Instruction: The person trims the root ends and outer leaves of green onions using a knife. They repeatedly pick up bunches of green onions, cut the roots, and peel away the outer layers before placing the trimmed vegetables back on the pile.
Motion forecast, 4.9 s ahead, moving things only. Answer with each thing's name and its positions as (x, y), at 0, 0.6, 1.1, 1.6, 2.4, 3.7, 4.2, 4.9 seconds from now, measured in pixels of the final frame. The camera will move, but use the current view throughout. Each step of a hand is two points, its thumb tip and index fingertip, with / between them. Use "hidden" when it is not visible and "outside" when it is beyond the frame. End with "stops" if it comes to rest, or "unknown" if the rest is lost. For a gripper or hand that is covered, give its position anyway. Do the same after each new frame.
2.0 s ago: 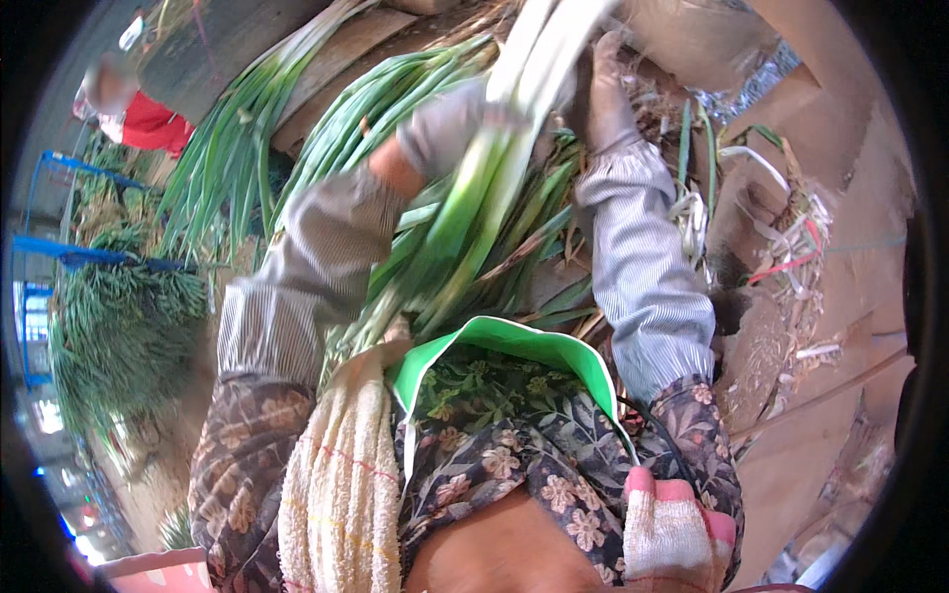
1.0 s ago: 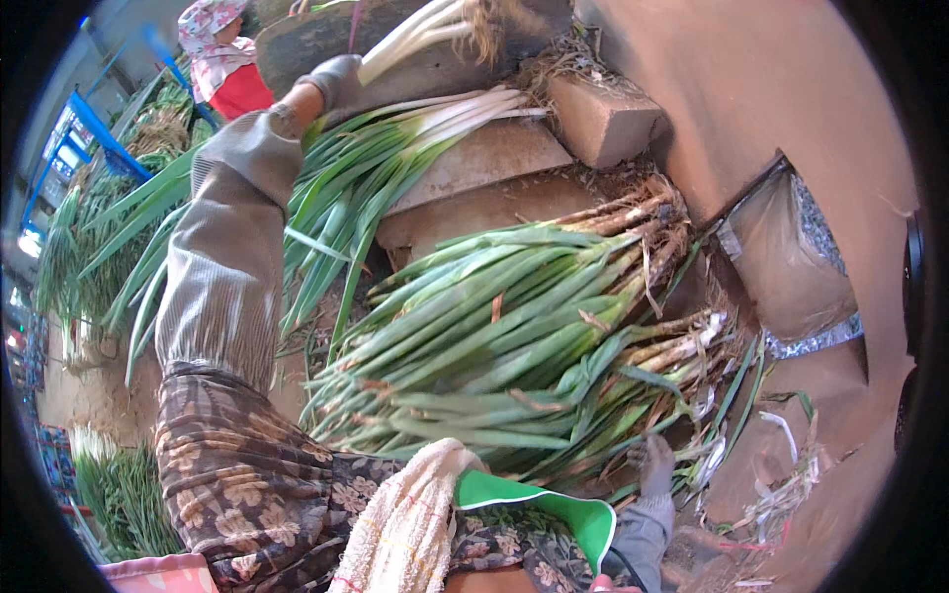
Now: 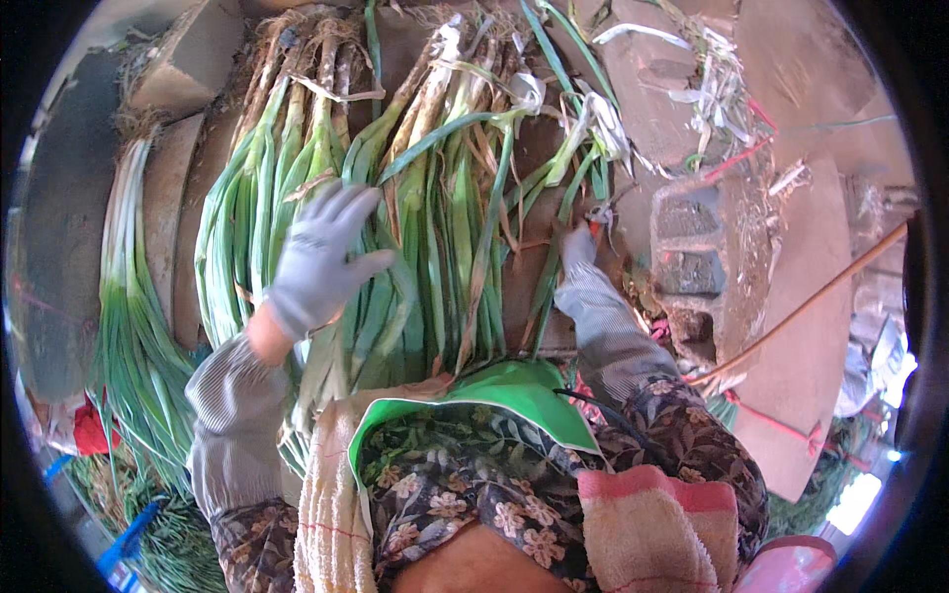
red-handled trimming tool: (596, 225) (596, 225) (590, 247) (565, 292) (539, 296) (481, 275) (461, 245) (451, 114)
pair of thick green onions: hidden hidden hidden hidden hidden (402, 225) (402, 211) (397, 164)
left hand: (383, 258)/(366, 192) (534, 243)/(506, 231) (540, 232)/(512, 226) (558, 277)/(555, 273) (532, 263)/(532, 267) (402, 231)/(388, 216) (392, 204)/(381, 203) (393, 208)/(389, 202)
right hand: (550, 214)/(567, 214) (575, 250)/(599, 225) (587, 270)/(584, 239) (548, 320)/(575, 277) (538, 319)/(553, 269) (485, 292)/(497, 252) (471, 266)/(478, 236) (445, 125)/(468, 116)

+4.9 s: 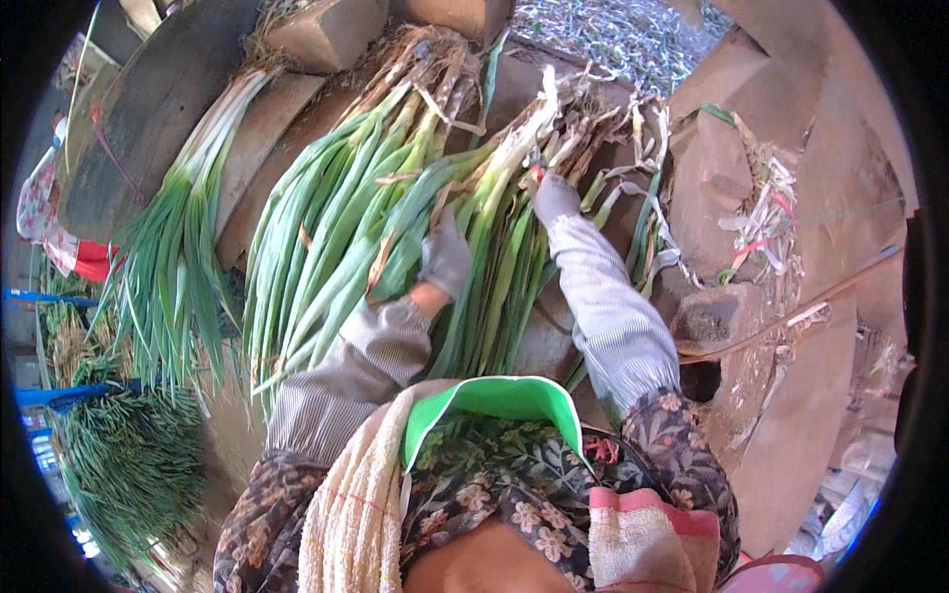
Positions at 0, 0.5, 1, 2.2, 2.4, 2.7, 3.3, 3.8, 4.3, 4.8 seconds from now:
red-handled trimming tool: (535, 170) (533, 228) (575, 257) (550, 307) (544, 332) (539, 312) (557, 234) (554, 240) (626, 301) (568, 278)
pair of thick green onions: (477, 193) (478, 200) (493, 220) hidden hidden hidden hidden hidden hidden (454, 210)
single green onion: hidden hidden hidden (509, 270) (515, 262) (515, 258) (518, 248) (511, 241) (533, 235) hidden
thick green onion: hidden hidden hidden hidden hidden hidden hidden hidden (587, 279) (566, 276)
left hand: (460, 227)/(458, 221) (500, 220)/(486, 203) (499, 225)/(489, 210) (486, 284)/(493, 265) (500, 295)/(512, 274) (503, 297)/(513, 274) (510, 296)/(493, 266) (501, 280)/(504, 256) (570, 301)/(559, 276) (481, 188)/(470, 171)
right hand: (528, 178)/(549, 178) (534, 238)/(548, 226) (564, 266)/(579, 249) (540, 320)/(561, 296) (535, 340)/(557, 315) (533, 320)/(554, 308) (549, 242)/(568, 242) (547, 246)/(564, 238) (611, 307)/(616, 296) (559, 287)/(571, 274)

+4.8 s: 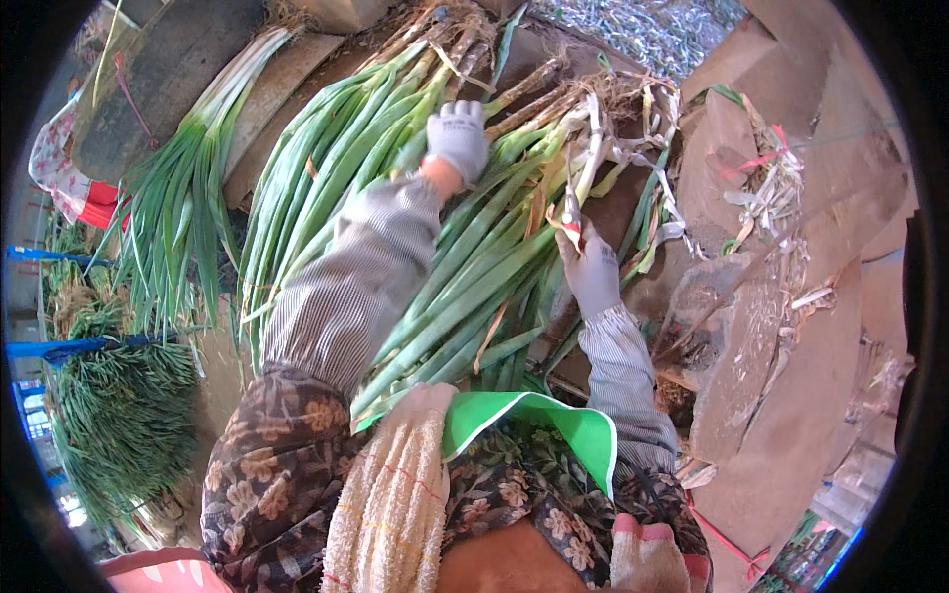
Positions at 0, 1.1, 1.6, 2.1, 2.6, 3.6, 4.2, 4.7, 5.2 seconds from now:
red-handled trimming tool: (571, 225) (528, 256) (524, 240) (530, 157) (558, 155) hidden (598, 249) stops
pair of thick green onions: (463, 156) (489, 195) (492, 192) (499, 202) (508, 203) (493, 217) (502, 184) (424, 132) (384, 240)
left hand: (491, 136)/(481, 120) (478, 203)/(482, 199) (465, 195)/(472, 198) (468, 205)/(476, 208) (466, 216)/(477, 211) (501, 215)/(488, 205) (502, 182)/(529, 181) (471, 155)/(453, 148) (421, 276)/(425, 254)
right hand: (562, 233)/(575, 223) (531, 275)/(541, 253) (526, 250)/(543, 235) (523, 166)/(545, 171) (548, 169)/(570, 170) (575, 205)/(582, 210) (513, 186)/(508, 180) (606, 134)/(640, 113) (520, 112)/(546, 84)

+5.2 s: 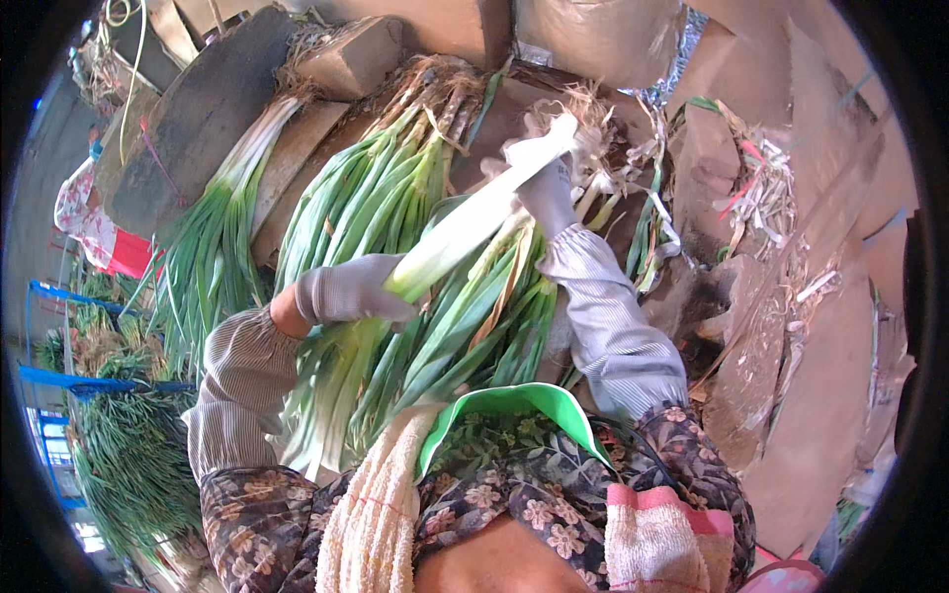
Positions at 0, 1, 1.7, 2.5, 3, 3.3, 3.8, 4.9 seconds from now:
pair of thick green onions: (393, 289) (379, 369) (373, 372) (197, 287) (264, 209) stops
thick green onion: (555, 260) (555, 260) (555, 260) (555, 260) (555, 260) (552, 262) (551, 273) (449, 289)
long green onion leaf: hidden hidden hidden hidden hidden hidden (603, 151) (555, 107)
left hand: (418, 315)/(423, 296) (393, 397)/(398, 371) (388, 395)/(390, 382) (213, 294)/(212, 286) (378, 166)/(381, 148) (555, 272)/(551, 265) (563, 288)/(550, 251) (449, 307)/(445, 305)
right hand: (498, 161)/(519, 130) (648, 157)/(660, 161) (570, 182)/(565, 188) (611, 246)/(617, 230) (573, 283)/(582, 279) (569, 252)/(599, 238) (639, 141)/(654, 144) (557, 179)/(582, 161)

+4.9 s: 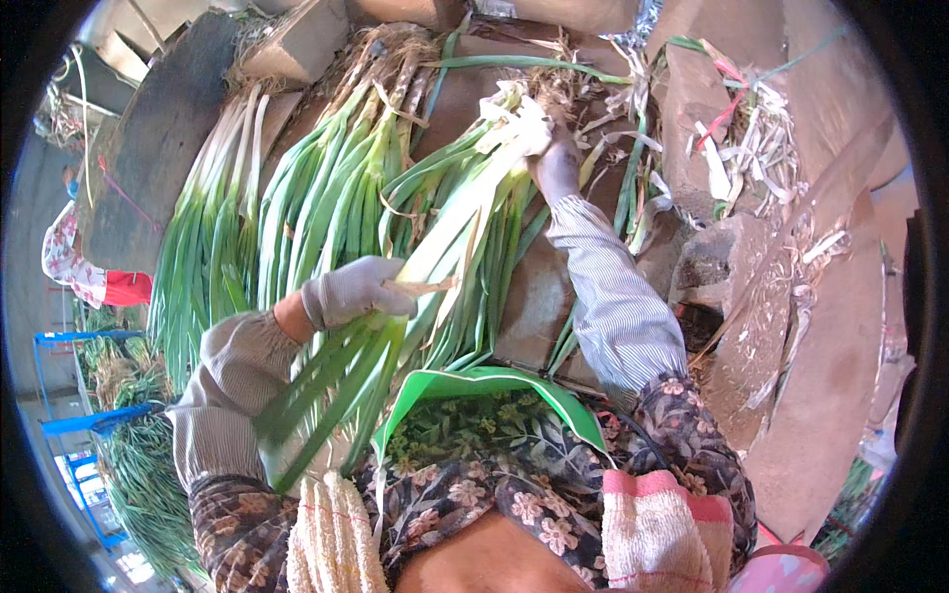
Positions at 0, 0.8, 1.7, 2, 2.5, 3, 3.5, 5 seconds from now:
red-handled trimming tool: (580, 242) (580, 242) (580, 242) (580, 242) (580, 242) (580, 242) (580, 242) (621, 357)
thick green onion: (415, 282) (383, 324) (385, 338) (376, 331) (386, 272) (258, 260) (223, 189) hidden
green onion leaf and peel scraps: hidden hidden hidden hidden (613, 190) (613, 190) (613, 190) (637, 205)
left hand: (411, 307)/(412, 300) (369, 363)/(365, 337) (373, 374)/(377, 348) (367, 360)/(369, 336) (344, 273)/(378, 284) (250, 277)/(249, 256) (228, 179)/(215, 167) (623, 232)/(611, 201)
right hand: (529, 141)/(555, 118) (509, 173)/(513, 128) (538, 157)/(534, 160) (549, 133)/(561, 117) (402, 248)/(404, 258) (624, 171)/(613, 168) (607, 251)/(624, 242) (605, 374)/(609, 365)

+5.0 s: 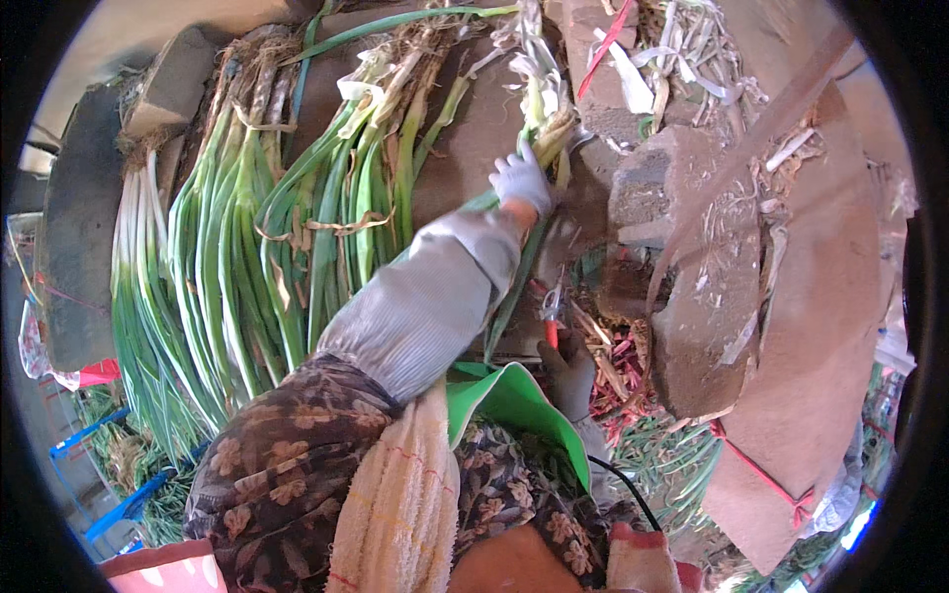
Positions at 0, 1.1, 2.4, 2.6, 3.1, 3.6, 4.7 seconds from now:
red-handled trimming tool: (552, 326) (428, 284) (376, 204) (384, 218) (427, 73) (441, 107) (417, 228)
green onion leaf and peel scraps: (541, 141) (459, 15) stops
thin green onion: hidden hidden (379, 176) (383, 178) (383, 148) (298, 163) (198, 216)
single green onion: hidden hidden hidden hidden hidden (378, 181) (399, 193)
left hand: (533, 174)/(512, 144) (464, 247)/(458, 247) (371, 197)/(365, 166) (373, 200)/(364, 166) (386, 163)/(371, 156) (307, 160)/(309, 146) (418, 223)/(406, 184)
right hand: (545, 343)/(549, 331) (461, 295)/(484, 260) (401, 211)/(408, 163) (401, 222)/(411, 174) (417, 85)/(452, 64) (445, 118)/(474, 94) (421, 229)/(449, 190)

